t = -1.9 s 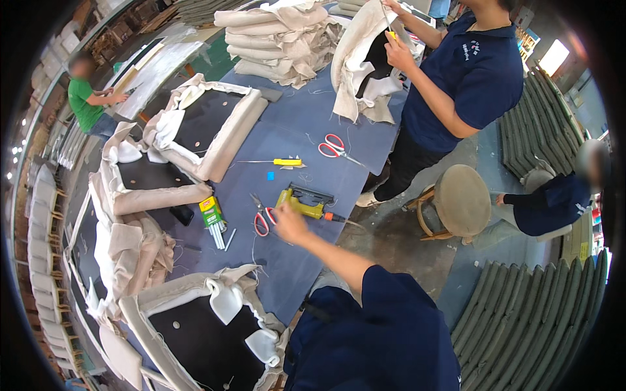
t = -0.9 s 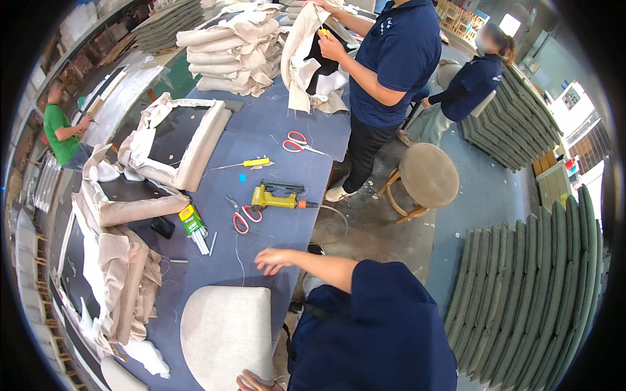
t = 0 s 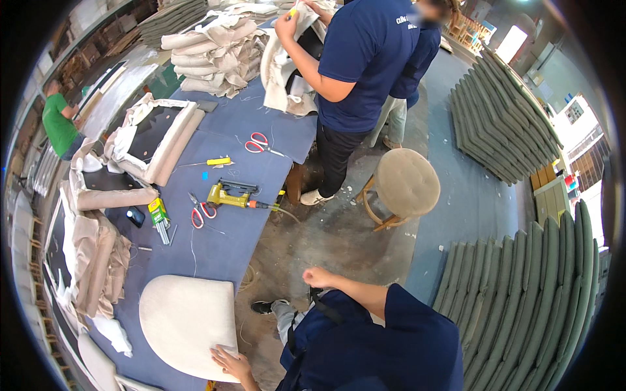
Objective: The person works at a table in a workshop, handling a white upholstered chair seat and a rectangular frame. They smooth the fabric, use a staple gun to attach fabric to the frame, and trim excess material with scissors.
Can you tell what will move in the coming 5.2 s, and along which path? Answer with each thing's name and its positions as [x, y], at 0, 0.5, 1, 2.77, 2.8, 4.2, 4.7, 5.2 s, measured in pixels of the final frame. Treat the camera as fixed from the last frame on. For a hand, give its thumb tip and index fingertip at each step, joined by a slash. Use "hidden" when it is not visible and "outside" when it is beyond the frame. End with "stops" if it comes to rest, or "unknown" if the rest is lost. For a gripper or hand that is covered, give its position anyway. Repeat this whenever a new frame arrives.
left hand: [238, 358]/[213, 343] [288, 350]/[288, 350] [289, 362]/[291, 359] [212, 364]/[219, 362] [212, 364]/[218, 360] [237, 383]/[236, 379] [224, 358]/[230, 345] [203, 376]/[207, 360]
right hand: [301, 280]/[302, 279] [336, 281]/[334, 284] [314, 275]/[313, 279] [245, 375]/[243, 374] [248, 379]/[245, 378] [258, 306]/[257, 311] [160, 286]/[156, 284] [134, 305]/[143, 294]

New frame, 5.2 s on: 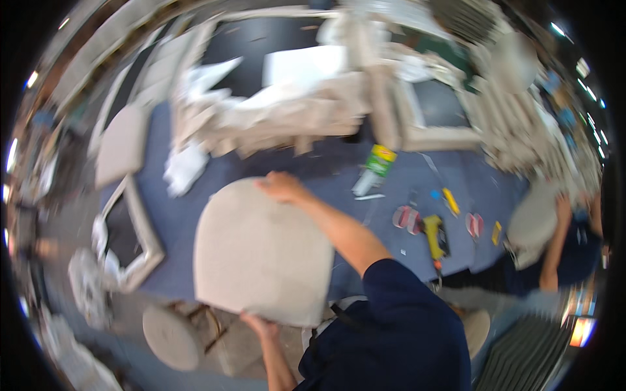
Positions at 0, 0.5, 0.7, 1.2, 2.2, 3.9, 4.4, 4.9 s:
cream upholstered chair seat: [264, 252] [259, 262] [279, 250] stops
left hand: [233, 306]/[247, 290] [206, 209]/[205, 213] [252, 205]/[244, 190] [273, 296]/[266, 277] [242, 260]/[228, 245] [229, 282]/[223, 283] stops
right hand: [255, 182]/[270, 180] [295, 318]/[297, 307] [292, 315]/[292, 317] [343, 289]/[344, 287] [256, 209]/[274, 198] [229, 232]/[215, 218] [248, 196]/[236, 177] [308, 188]/[305, 169]

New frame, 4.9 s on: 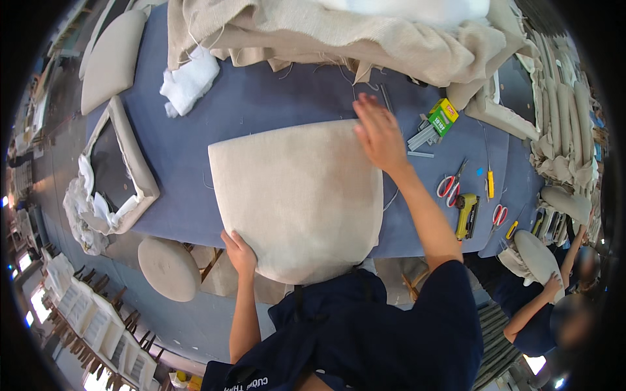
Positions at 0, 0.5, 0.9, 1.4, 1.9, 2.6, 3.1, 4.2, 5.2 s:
cream upholstered chair seat: [298, 198] [298, 198] [298, 198] [298, 198] [303, 194] [368, 224] [385, 218] [468, 270] [458, 268]
left hand: [232, 229]/[227, 224] [354, 205]/[353, 176] [370, 167]/[366, 133] [299, 196]/[296, 169] [214, 175]/[211, 173] [138, 208]/[133, 172] [222, 243]/[217, 232] [479, 284]/[493, 236] [466, 280]/[480, 227]
right hand: [356, 130]/[357, 106] [364, 196]/[382, 178] [363, 196]/[382, 179] [363, 187]/[380, 170] [351, 127]/[359, 119] [509, 263]/[533, 226] [481, 266]/[512, 232] [463, 297]/[505, 272] [456, 302]/[502, 275]

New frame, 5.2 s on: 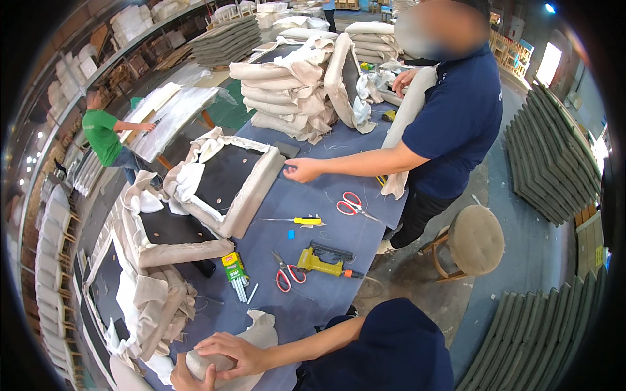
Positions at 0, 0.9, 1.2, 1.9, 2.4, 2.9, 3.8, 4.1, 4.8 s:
cream upholstered chair seat: [220, 360] [207, 370] [204, 368] [232, 346] [231, 353] [243, 362] [273, 296] [273, 330] [267, 353]
left hand: [211, 365]/[185, 349] [219, 361]/[196, 359] [219, 358]/[194, 351] [252, 357]/[214, 346] [229, 386]/[223, 383] [246, 378]/[220, 356] [247, 332]/[261, 320] [228, 328]/[243, 313] [219, 357]/[231, 343]
right hand: [218, 376]/[198, 352] [223, 372]/[203, 351] [225, 373]/[201, 347] [275, 356]/[235, 330] [270, 352]/[247, 332] [326, 307]/[301, 292] [341, 300]/[337, 279] [355, 311]/[341, 286] [334, 327]/[309, 306]

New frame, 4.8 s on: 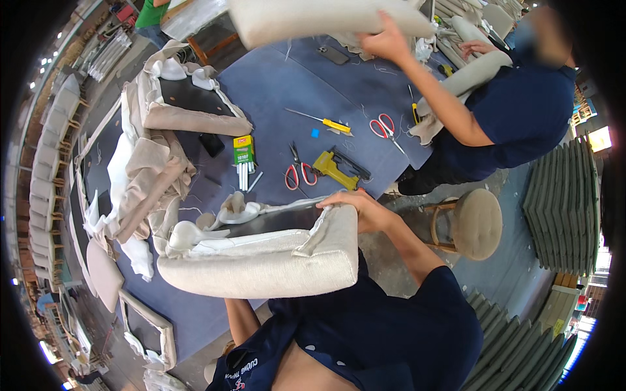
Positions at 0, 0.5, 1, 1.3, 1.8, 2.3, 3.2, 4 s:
cream upholstered chair seat: [259, 249] [296, 120] [366, 93] [376, 84] [373, 67] [367, 61] outside hidden
left hand: [201, 246]/[217, 233] [123, 196]/[140, 158] [268, 259]/[276, 262] [270, 268]/[277, 269] [270, 270]/[276, 268] [269, 269]/[277, 268] [269, 270]/[276, 269] [258, 299]/[262, 297]
right hand: [338, 239]/[322, 207] [376, 171]/[358, 158] [397, 149]/[386, 136] [401, 142]/[391, 128] [404, 128]/[393, 112] [401, 124]/[390, 108] [400, 53]/[386, 37] [229, 194]/[226, 180]

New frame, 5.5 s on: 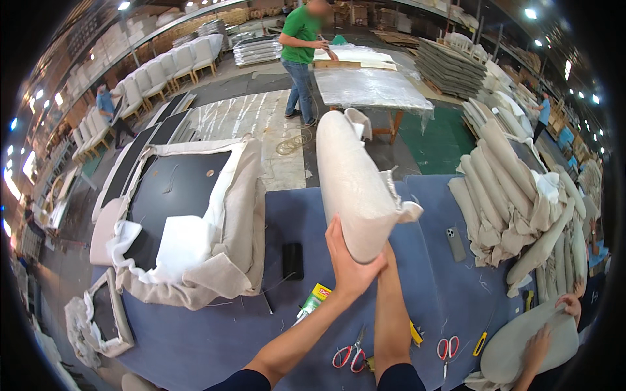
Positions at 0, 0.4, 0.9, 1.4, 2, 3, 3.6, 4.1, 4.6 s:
beige chair seat with loose fabric edges: [360, 186] [331, 302] outside outside outside [196, 379] [196, 365] [200, 369] outside
left hand: [385, 253]/[338, 214] outside/[201, 374] outside/[163, 390] unknown
right hand: [367, 222]/[365, 208] [288, 382]/[297, 351] outside outside outside unknown

